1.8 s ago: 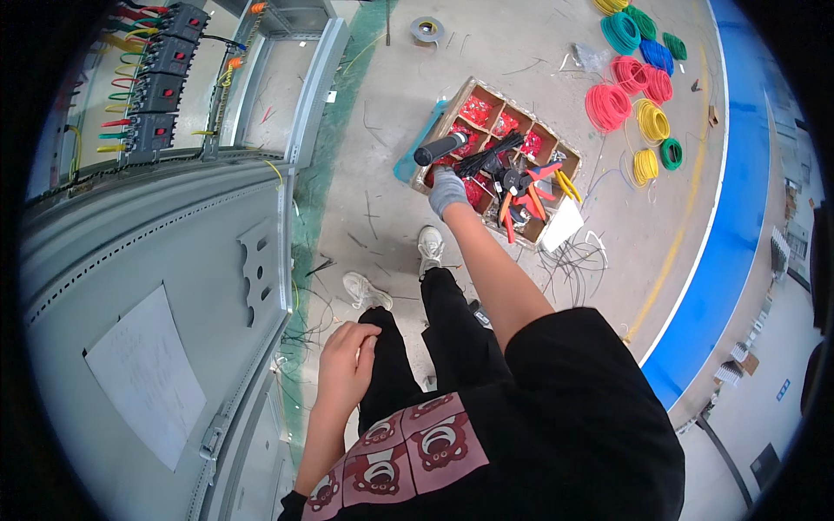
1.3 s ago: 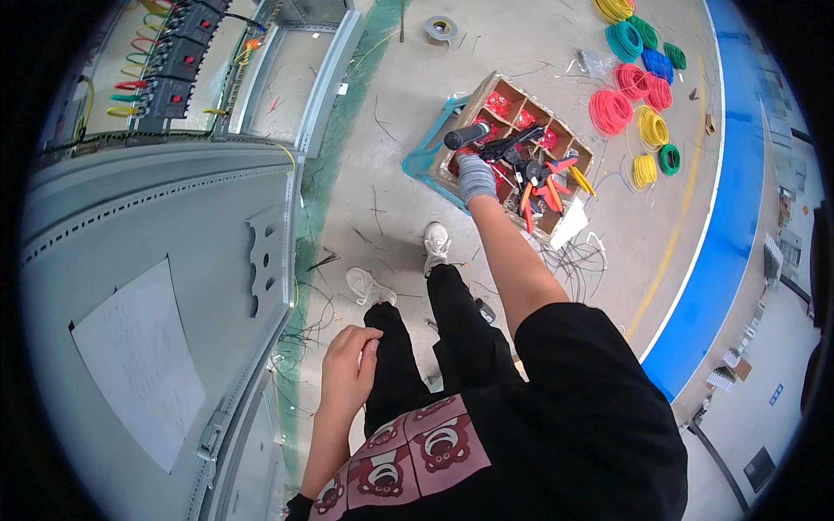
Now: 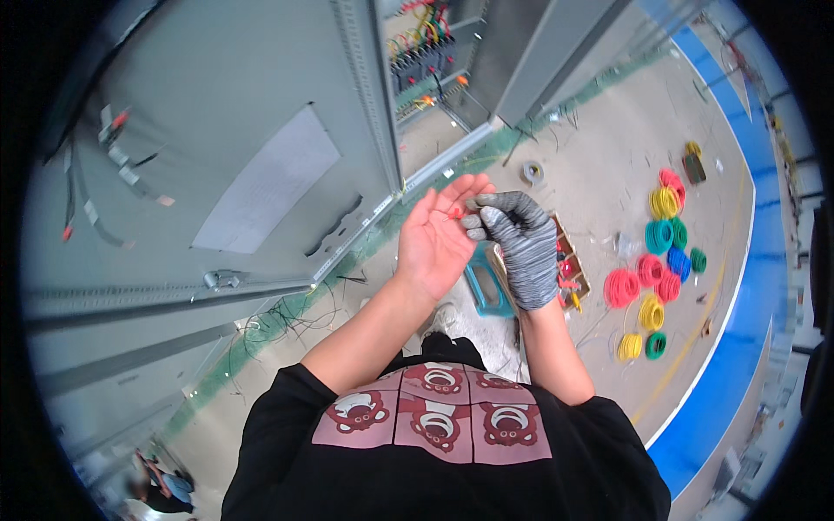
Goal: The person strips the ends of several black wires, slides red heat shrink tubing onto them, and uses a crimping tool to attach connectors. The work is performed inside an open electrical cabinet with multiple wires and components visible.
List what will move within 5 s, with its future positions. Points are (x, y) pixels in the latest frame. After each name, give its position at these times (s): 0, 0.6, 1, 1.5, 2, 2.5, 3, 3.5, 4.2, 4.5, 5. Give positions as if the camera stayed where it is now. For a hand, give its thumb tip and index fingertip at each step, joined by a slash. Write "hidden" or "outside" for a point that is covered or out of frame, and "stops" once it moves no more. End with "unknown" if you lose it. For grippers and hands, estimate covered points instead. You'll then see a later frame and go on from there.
thin black wire with white label: hidden (127, 149) (127, 149) (122, 155) (111, 169) (90, 183) (80, 190) (74, 206) stops
thin black wire with white label: hidden (89, 208) (89, 208) (89, 208) (89, 208) (89, 208) (89, 208) (89, 208) (89, 208) (89, 208) (144, 163)
small red ferrule: hidden hidden (237, 186) (208, 176) (204, 167) (178, 164) (158, 173) (155, 194) stops
small red ferrule: hidden hidden hidden hidden hidden hidden hidden hidden hidden (251, 160) (218, 116)
left hand: (434, 188)/(470, 176) (192, 261)/(215, 247) (177, 191)/(167, 162) (186, 155)/(183, 139) (179, 163)/(176, 157) (178, 159)/(173, 158) (181, 158)/(173, 159) (194, 184)/(174, 155) (217, 243)/(276, 206) (228, 177)/(249, 158) (188, 145)/(207, 117)
right hand: (486, 211)/(479, 202) (349, 175)/(343, 152) (264, 182)/(265, 170) (240, 173)/(240, 161) (238, 164)/(238, 151) (226, 156)/(221, 139) (204, 157)/(195, 145) (243, 181)/(239, 157) (275, 257)/(276, 249) (264, 164)/(267, 155) (240, 108)/(242, 95)

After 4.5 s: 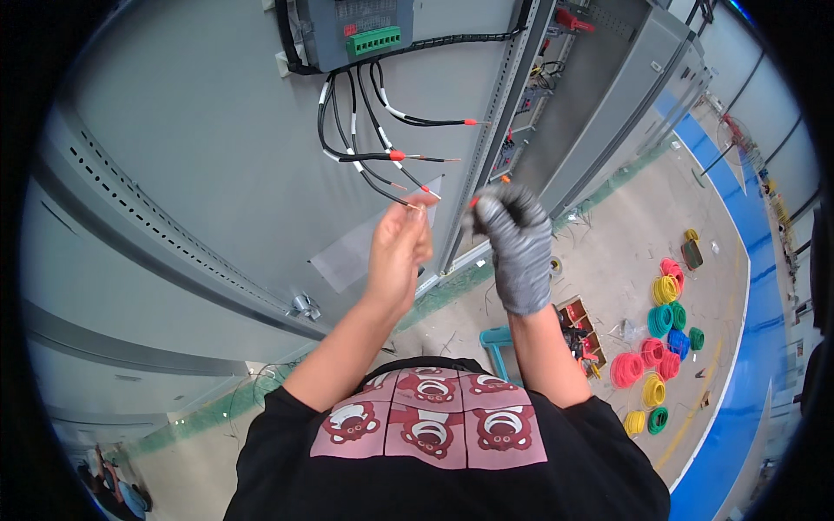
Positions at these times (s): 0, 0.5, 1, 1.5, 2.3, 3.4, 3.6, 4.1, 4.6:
thin black wire with white label: (426, 158) (431, 161) (421, 160) (409, 157) stops
small red ferrule: (474, 202) (463, 162) (447, 165) stops
left hand: (422, 208)/(435, 201) (427, 169)/(434, 157) (429, 164)/(436, 156) (404, 205)/(426, 193) (398, 222)/(421, 209) (368, 177)/(385, 175) (381, 173)/(398, 169) (407, 163)/(418, 165) (406, 164)/(417, 167)
right hand: (475, 208)/(472, 203) (476, 165)/(475, 156) (456, 172)/(457, 164) (471, 214)/(472, 204) (420, 256)/(421, 242) (472, 236)/(462, 223) (507, 211)/(500, 193) (476, 175)/(475, 159) (470, 175)/(468, 159)

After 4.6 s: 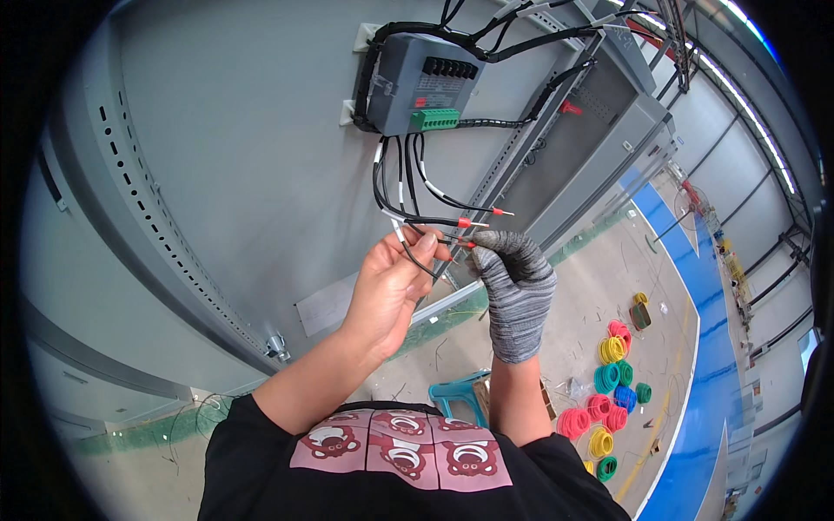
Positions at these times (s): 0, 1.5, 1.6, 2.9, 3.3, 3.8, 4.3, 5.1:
thin black wire with white label: (397, 231) (397, 231) (397, 231) (401, 234) (409, 243) stops
small red ferrule: (469, 245) (422, 252) stops
small red ferrule: hidden (439, 321) (439, 321) (442, 273) stops
left hand: (429, 235)/(436, 239) (391, 289)/(420, 282) (391, 285)/(417, 275) (417, 262)/(425, 261) (390, 265)/(406, 267) (395, 394)/(394, 397) (460, 413)/(457, 412) (477, 414)/(476, 411)
right hand: (479, 252)/(479, 237) (434, 331)/(435, 322) (442, 327)/(444, 320) (444, 279)/(450, 269) (457, 304)/(463, 288) (444, 427)/(447, 424) (514, 443)/(514, 444) (509, 426)/(514, 420)

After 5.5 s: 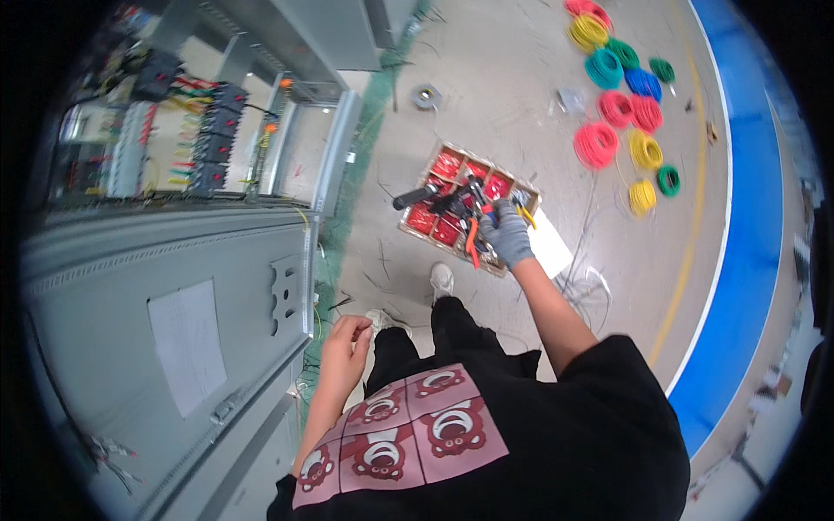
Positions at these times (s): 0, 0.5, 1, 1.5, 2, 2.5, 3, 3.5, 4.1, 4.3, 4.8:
red-handled crimping tool: (483, 207) (293, 358) (207, 426) (130, 413) (97, 367) (90, 363) (91, 353) (85, 350) (80, 331) (80, 338) (130, 356)
thick black wire with red ferrule: (114, 477) (114, 477) (114, 477) (114, 477) (88, 431) (83, 441) (79, 433) hidden hidden hidden (108, 475)
left hand: (372, 333)/(371, 327) (313, 339)/(333, 333) (219, 413)/(223, 404) (107, 461)/(93, 455) (89, 421)/(93, 414) (80, 432)/(84, 419) (80, 427)/(82, 412) (77, 428)/(78, 412) (75, 435)/(81, 421) (76, 434)/(82, 420) (145, 496)/(135, 491)
right hand: (483, 219)/(490, 209) (327, 357)/(322, 324) (244, 423)/(230, 395) (155, 444)/(114, 385) (118, 407)/(93, 371) (114, 402)/(98, 374) (107, 385)/(90, 370) (102, 383)/(85, 370) (89, 369)/(70, 354) (93, 376)/(74, 363) (138, 380)/(118, 344)

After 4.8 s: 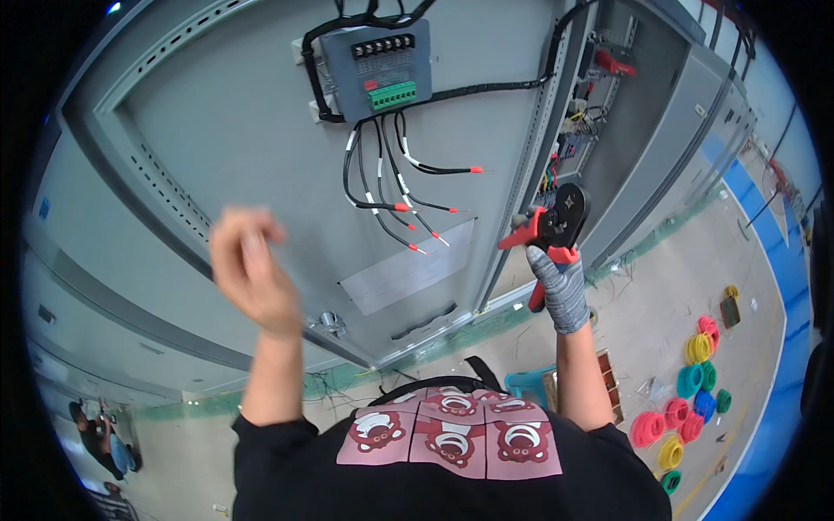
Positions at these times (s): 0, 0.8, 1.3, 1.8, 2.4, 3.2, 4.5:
red-handled crimping tool: (554, 237) (504, 258) (500, 251) (505, 251) (503, 251) (507, 254) (498, 271)
thin black wire with white label: (408, 201) hidden hidden hidden hidden hidden (452, 231)
thin black wire with white label: (426, 203) (446, 208) (399, 158) (403, 159) (404, 159) (416, 159) (448, 203)
small red ferrule: (435, 234) (435, 234) (435, 234) (435, 234) (435, 234) (435, 234) (454, 234)
small red ferrule: (453, 210) (456, 209) (468, 209) (476, 212) (480, 212) hidden (476, 206)
left hand: (275, 233)/(289, 209) (449, 213)/(451, 201) (456, 219)/(457, 213) (458, 222)/(459, 219) (462, 221)/(462, 218) (468, 220)/(468, 220) (439, 230)/(450, 225)
right hand: (528, 246)/(530, 212) (482, 281)/(483, 254) (472, 273)/(480, 267) (475, 275)/(486, 266) (475, 275)/(482, 259) (484, 272)/(491, 244) (470, 295)/(477, 255)

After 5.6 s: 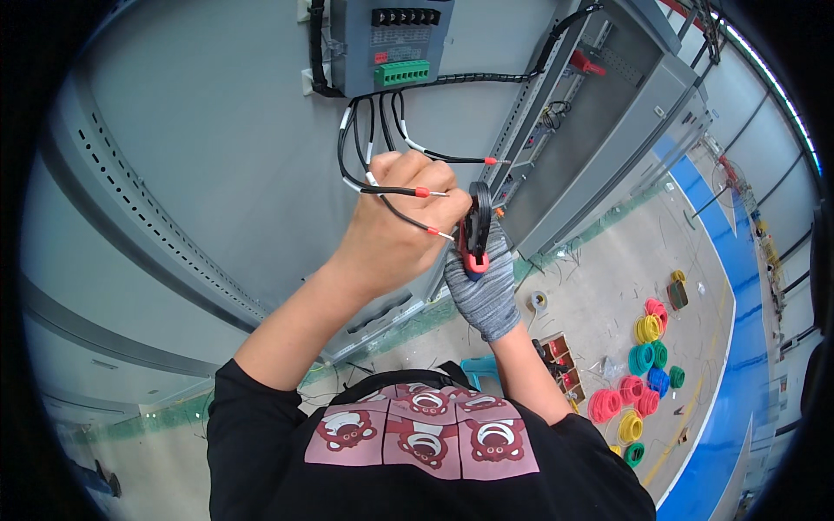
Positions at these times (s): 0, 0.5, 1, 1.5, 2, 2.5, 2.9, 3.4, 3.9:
red-handled crimping tool: (477, 245) (487, 248) (474, 256) (452, 247) (441, 237) stops
thin black wire with white label: (392, 145) (399, 188) stops
thin black wire with white label: (369, 151) (369, 151) (368, 152) (379, 145) (384, 147) (394, 150) stops
left hand: (444, 210)/(454, 209) (412, 234)/(433, 214) (383, 219)/(395, 200) (413, 207)/(413, 196) (404, 203)/(418, 191) (410, 199)/(422, 189) (417, 201)/(423, 191) stops
right hand: (453, 253)/(463, 223) (455, 270)/(463, 248) (452, 273)/(448, 248) (430, 264)/(432, 238) (421, 260)/(427, 234) (422, 257)/(426, 230) (423, 258)/(430, 232) (423, 256)/(429, 230) (431, 247)/(442, 217)

